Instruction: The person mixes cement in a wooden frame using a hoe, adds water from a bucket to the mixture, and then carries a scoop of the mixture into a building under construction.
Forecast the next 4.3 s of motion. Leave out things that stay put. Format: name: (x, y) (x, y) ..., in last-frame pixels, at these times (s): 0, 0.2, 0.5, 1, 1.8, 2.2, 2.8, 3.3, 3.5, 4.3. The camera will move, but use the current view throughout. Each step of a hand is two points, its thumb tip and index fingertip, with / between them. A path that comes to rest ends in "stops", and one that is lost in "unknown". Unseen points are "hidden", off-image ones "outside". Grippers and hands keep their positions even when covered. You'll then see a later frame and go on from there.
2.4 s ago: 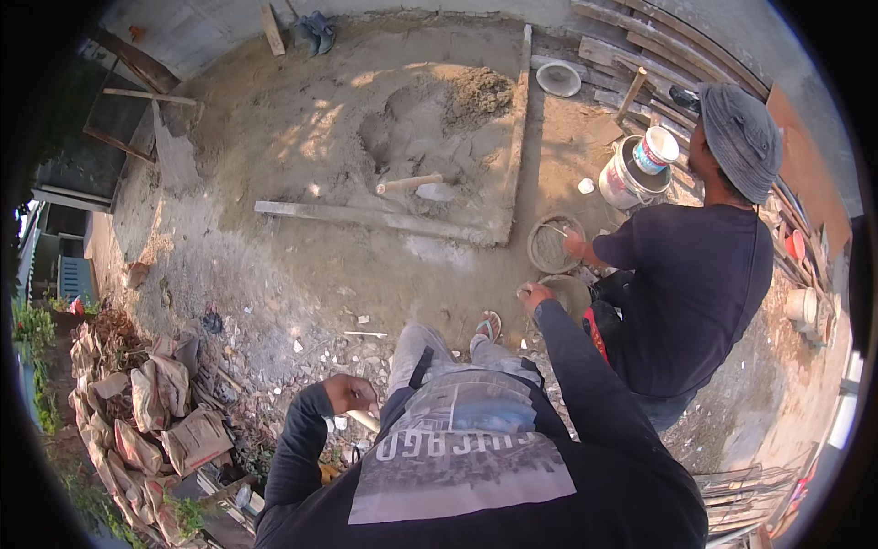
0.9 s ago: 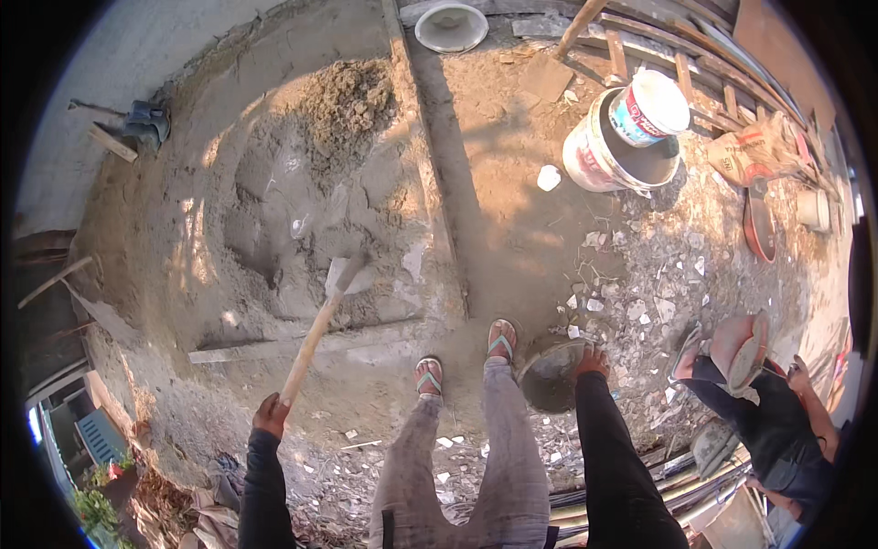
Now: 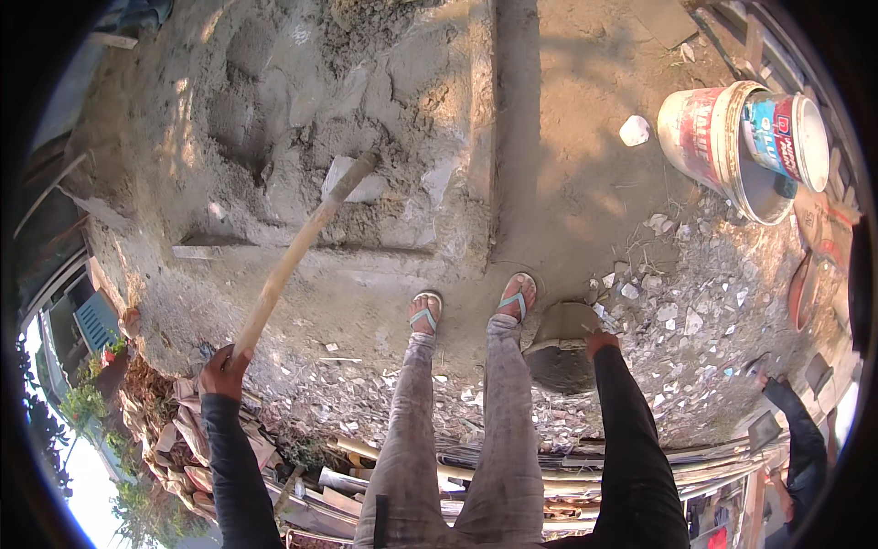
wooden-handled hoe: (305, 240) (276, 257) (275, 262) (351, 241) (431, 96) outside (449, 285) (365, 325) (324, 279) (325, 233)
cement-coated black bucket: (564, 349) (568, 301) (588, 122) (561, 26) stops
left hand: (245, 355)/(232, 351) (237, 366)/(225, 362) (268, 365)/(255, 355) (413, 401)/(384, 392) (513, 295)/(493, 294) (464, 27)/(458, 34) (384, 416)/(382, 409) (352, 442)/(348, 438) (420, 427)/(411, 417) (412, 254)/(413, 251)
right hand: (589, 338)/(588, 335) (594, 311)/(593, 305) (644, 167)/(661, 161) (596, 71)/(593, 93) (416, 160)/(428, 158) outside (435, 284)/(439, 299) (352, 331)/(364, 331) (324, 337)/(332, 330) (325, 256)/(329, 229)

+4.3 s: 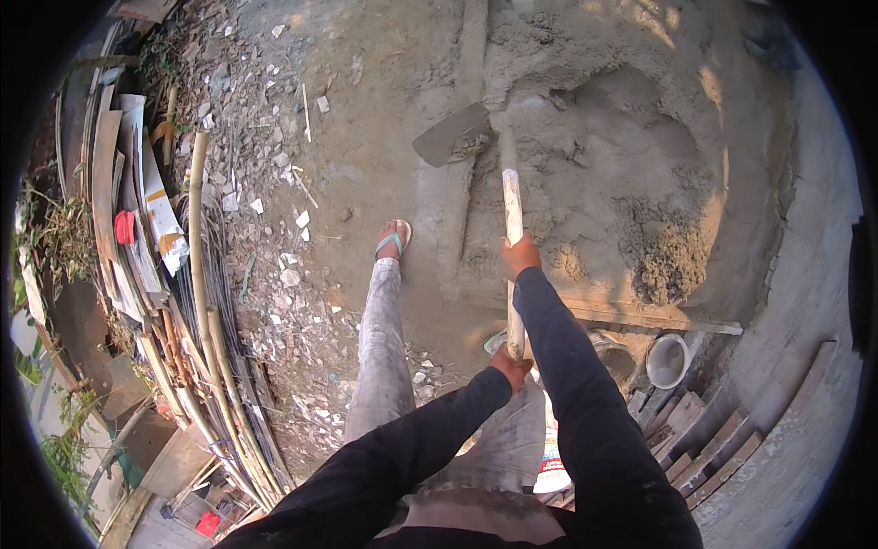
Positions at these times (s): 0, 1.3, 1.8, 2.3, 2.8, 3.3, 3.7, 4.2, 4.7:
wooden-handled hoe: (514, 222) (496, 306) (510, 313) (538, 309) (431, 178) (445, 189) (517, 249) (449, 245) (528, 284)
left hand: (530, 357)/(527, 350) (545, 423)/(536, 413) (535, 434)/(524, 424) (570, 447)/(567, 436) (486, 267)/(486, 270) (540, 263)/(557, 265) (603, 422)/(612, 413) (525, 299)/(544, 285) (550, 456)/(546, 431)
right hand: (506, 239)/(523, 239) (496, 338)/(509, 327) (508, 342)/(517, 337) (531, 356)/(549, 340) (428, 167)/(439, 168) (454, 201)/(473, 202) (522, 321)/(532, 301) (462, 257)/(477, 245) (515, 356)/(530, 342)

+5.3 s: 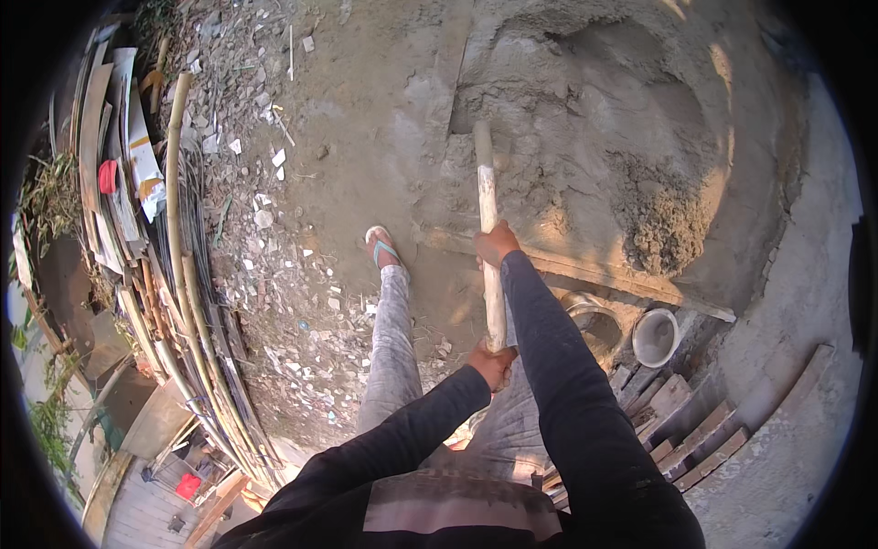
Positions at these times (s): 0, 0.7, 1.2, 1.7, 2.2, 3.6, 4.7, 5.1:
wooden-handled hoe: (488, 213) (500, 130) (496, 222) (552, 212) (475, 163) (467, 228) (582, 114) (498, 110)
left hand: (519, 350)/(516, 353) (466, 284)/(461, 270) (500, 360)/(495, 348) (506, 366)/(502, 349) (436, 307)/(435, 290) (473, 369)/(465, 360) (498, 256)/(491, 245) (509, 250)/(498, 251)
right hand: (483, 230)/(496, 227) (477, 152)/(494, 154) (481, 237)/(488, 239) (525, 253)/(535, 249) (464, 157)/(482, 158) (458, 224)/(473, 219) (557, 112)/(571, 112) (490, 105)/(500, 104)

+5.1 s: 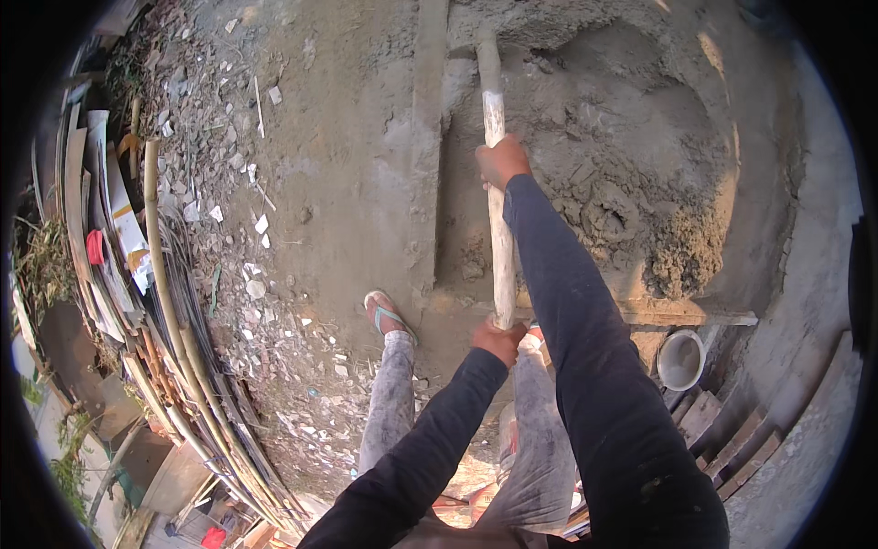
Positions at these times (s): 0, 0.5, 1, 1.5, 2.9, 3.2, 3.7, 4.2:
wooden-handled hoe: (497, 158) (589, 217) (482, 162) (545, 252) (578, 288) (661, 315) (529, 219) (642, 317)
left hand: (526, 323)/(514, 323) (528, 388)/(518, 377) (488, 339)/(479, 336) (578, 422)/(569, 413) (485, 463)/(476, 448) (480, 414)/(476, 398) (317, 231)/(318, 219) (497, 339)/(499, 324)
right hand: (487, 153)/(498, 149) (559, 242)/(569, 232) (467, 168)/(478, 167) (541, 267)/(543, 263) (558, 326)/(560, 317) (649, 323)/(648, 320) (512, 196)/(510, 203) (640, 303)/(633, 309)

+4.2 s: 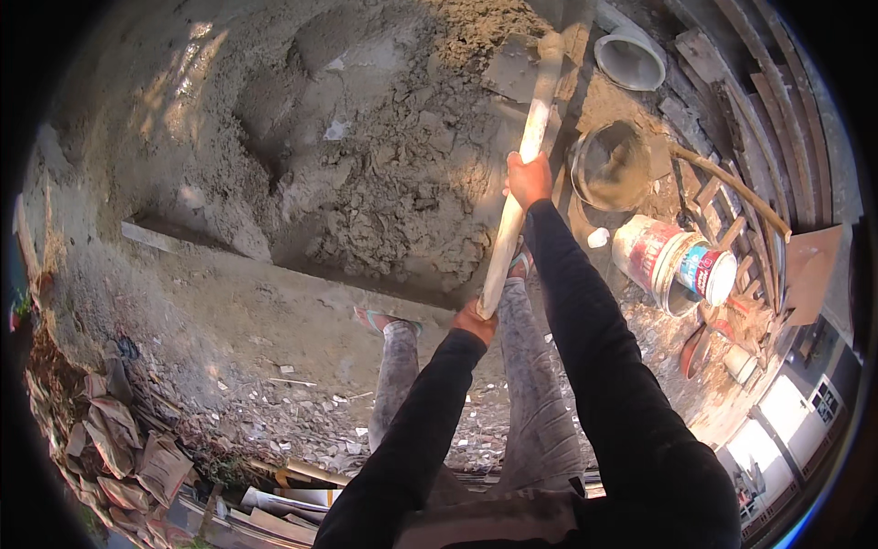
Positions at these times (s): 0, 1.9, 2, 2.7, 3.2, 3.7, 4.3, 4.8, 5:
wooden-handled hoe: (527, 158) (443, 245) (441, 251) (467, 216) (413, 240) (510, 182) (458, 274) (357, 238) (461, 229)
left hand: (492, 318)/(482, 309) (443, 411)/(429, 405) (443, 417)/(429, 410) (484, 368)/(476, 365) (361, 392)/(352, 385) (500, 336)/(490, 326) (464, 416)/(453, 414) (209, 402)/(194, 388) (389, 405)/(373, 390)
right hand: (508, 162)/(517, 165) (430, 263)/(449, 257) (432, 269)/(451, 263) (455, 216)/(473, 214) (409, 216)/(426, 220) (499, 176)/(514, 177) (448, 270)/(457, 269) (319, 243)/(344, 245) (431, 254)/(449, 252)

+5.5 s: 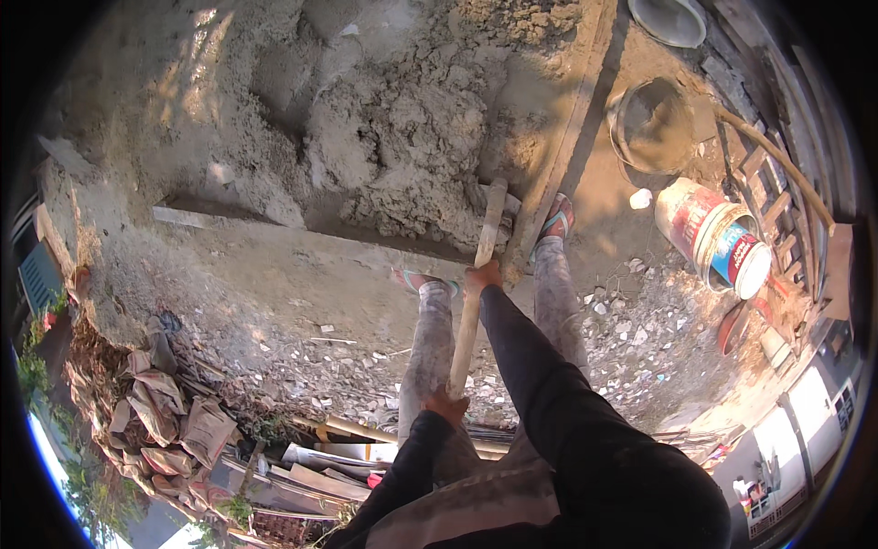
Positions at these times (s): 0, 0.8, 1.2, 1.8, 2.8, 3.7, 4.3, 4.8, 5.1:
wooden-handled hoe: (479, 274) (499, 161) (449, 179) (364, 225) (480, 217) (466, 244) (464, 135) (445, 100) (458, 113)
left hand: (466, 395)/(447, 380) (449, 328)/(436, 313) (427, 329)/(417, 321) (273, 396)/(261, 386) (495, 364)/(483, 357) (466, 392)/(452, 386) (461, 300)/(447, 308) (407, 196)/(372, 203) (430, 215)/(396, 214)
right hand: (467, 270)/(483, 268) (477, 162)/(491, 158) (438, 181)/(460, 174) (327, 242)/(355, 240) (469, 231)/(479, 224) (453, 263)/(469, 259) (684, 224)/(678, 236) (734, 283)/(736, 280) (729, 275)/(747, 268)

